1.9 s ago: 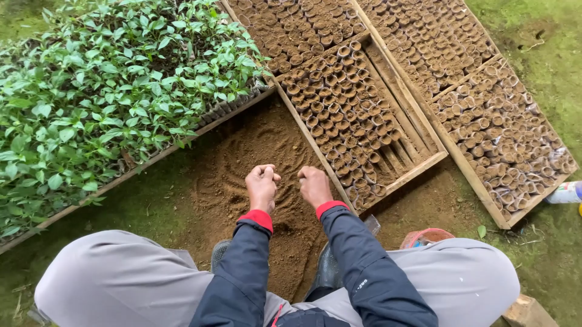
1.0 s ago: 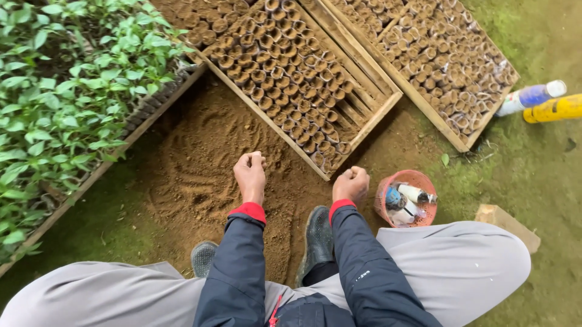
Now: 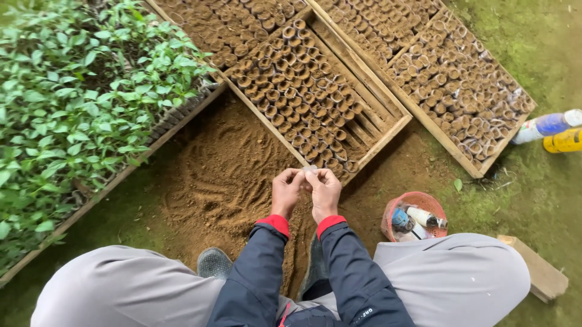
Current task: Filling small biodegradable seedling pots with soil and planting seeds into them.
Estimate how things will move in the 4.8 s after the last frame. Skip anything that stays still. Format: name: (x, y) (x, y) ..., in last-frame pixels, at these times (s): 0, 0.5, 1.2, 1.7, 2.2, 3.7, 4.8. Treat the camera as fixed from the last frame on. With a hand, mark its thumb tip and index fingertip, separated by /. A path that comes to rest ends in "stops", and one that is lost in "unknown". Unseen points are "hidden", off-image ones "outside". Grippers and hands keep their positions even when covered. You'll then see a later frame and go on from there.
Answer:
small clear plastic seedling pot: (309, 171) (264, 165) (244, 181) (233, 180) (229, 184) (222, 192) (234, 180)
left hand: (303, 174)/(305, 174) (264, 171)/(265, 170) (242, 177)/(237, 172) (234, 183)/(236, 181) (229, 187)/(226, 181) (219, 196)/(221, 196) (240, 189)/(240, 189)
right hand: (308, 173)/(312, 174) (272, 169)/(272, 167) (241, 181)/(243, 180) (239, 178)/(238, 177) (237, 182)/(237, 180) (247, 193)/(259, 196) (247, 178)/(249, 176)

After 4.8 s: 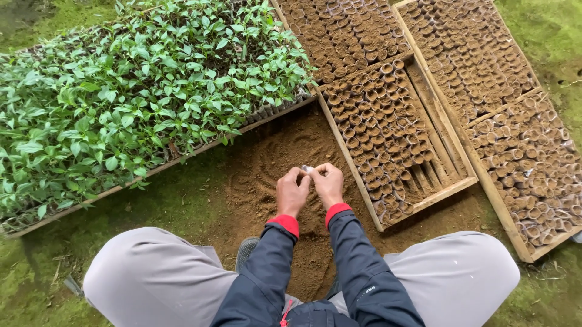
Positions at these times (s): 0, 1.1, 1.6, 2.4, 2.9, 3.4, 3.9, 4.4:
small clear plastic seedling pot: (306, 170) (304, 178) (306, 176) (306, 174) (306, 171) (301, 169) (291, 166) (293, 166)
left hand: (309, 179)/(308, 179) (297, 168)/(300, 167) (298, 167)/(301, 166) (299, 167)/(302, 166) (299, 167)/(302, 169) (299, 164)/(302, 162) (284, 158)/(287, 156) (283, 159)/(287, 154)
right hand: (313, 172)/(314, 172) (315, 170)/(313, 164) (320, 174)/(310, 164) (309, 180)/(310, 179) (309, 183)/(306, 176) (304, 181)/(306, 178) (296, 197)/(315, 189) (309, 186)/(309, 181)

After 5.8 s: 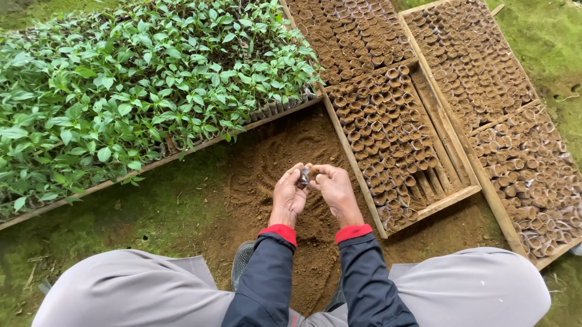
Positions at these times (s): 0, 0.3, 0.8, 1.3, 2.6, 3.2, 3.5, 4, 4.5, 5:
left hand: (297, 169)/(298, 164) (298, 171)/(300, 166) (309, 178)/(310, 170) (303, 176)/(307, 166) (282, 167)/(291, 161) (285, 168)/(290, 161) (288, 168)/(292, 160) (289, 169)/(293, 161) (290, 168)/(295, 162) (294, 169)/(298, 163)
right hand: (317, 178)/(311, 166) (322, 177)/(319, 167) (317, 171)/(317, 167) (315, 180)/(317, 179) (294, 229)/(297, 224) (313, 172)/(312, 165) (310, 172)/(307, 164) (312, 170)/(309, 161) (302, 181)/(300, 175) (304, 174)/(311, 175)

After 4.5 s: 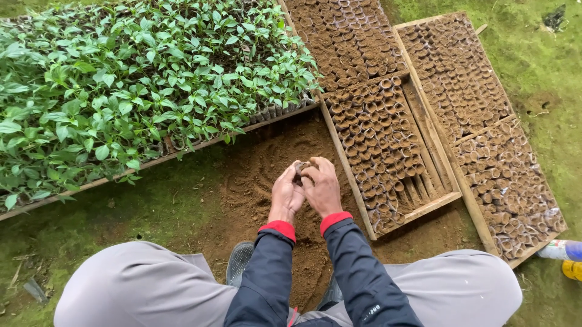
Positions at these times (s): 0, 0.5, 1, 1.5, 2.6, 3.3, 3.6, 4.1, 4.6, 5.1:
right hand: (305, 179)/(303, 174) (307, 173)/(313, 174) (316, 175)/(320, 170) (308, 166)/(319, 161) (309, 201)/(308, 196) (311, 166)/(306, 159) (312, 165)/(307, 157) (302, 167)/(311, 161) (303, 170)/(303, 174) (303, 195)/(317, 193)

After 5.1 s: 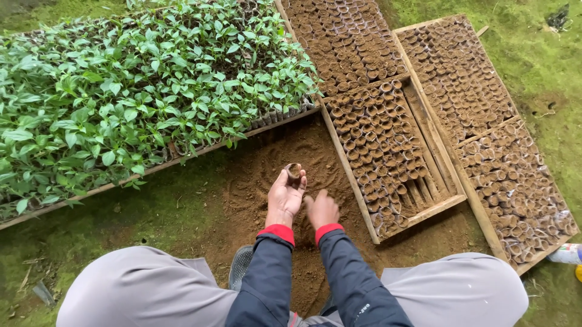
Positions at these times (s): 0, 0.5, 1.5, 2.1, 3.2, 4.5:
small clear plastic seedling pot: (294, 172) (294, 171) (301, 172) (319, 177) (416, 180) hidden
left hand: (283, 170)/(289, 166) (282, 167)/(291, 165) (290, 167)/(297, 166) (307, 172)/(313, 178) (388, 193)/(384, 194) (312, 183)/(308, 181)
right hand: (306, 198)/(320, 196) (291, 219)/(293, 220) (306, 167)/(311, 161) (318, 175)/(314, 168) (410, 178)/(410, 176) (393, 173)/(395, 169)

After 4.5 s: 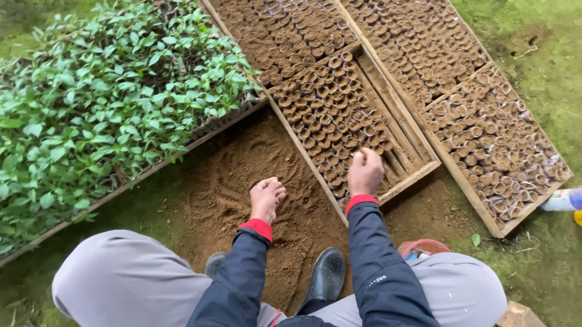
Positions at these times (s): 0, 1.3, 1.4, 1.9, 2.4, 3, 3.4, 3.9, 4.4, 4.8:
pink plastic basket with small bottles: (424, 250) (424, 250) (424, 250) (424, 250) (424, 250) (424, 250) (424, 250) (424, 250) (432, 277) (424, 245)
left hand: (276, 181)/(274, 179) (282, 177)/(284, 178) (295, 177)/(297, 178) (351, 184)/(349, 183) (337, 183)/(336, 183) (254, 188)/(259, 189) (254, 197)/(256, 183) (295, 189)/(297, 184) (313, 197)/(314, 193) (329, 200)/(330, 197)
right hand: (359, 156)/(362, 151) (289, 205)/(288, 200) (316, 185)/(314, 183) (380, 160)/(382, 155) (374, 161)/(373, 154) (279, 204)/(276, 196) (271, 209)/(270, 204) (367, 216)/(367, 220) (398, 240)/(413, 249) (401, 225)/(413, 226)

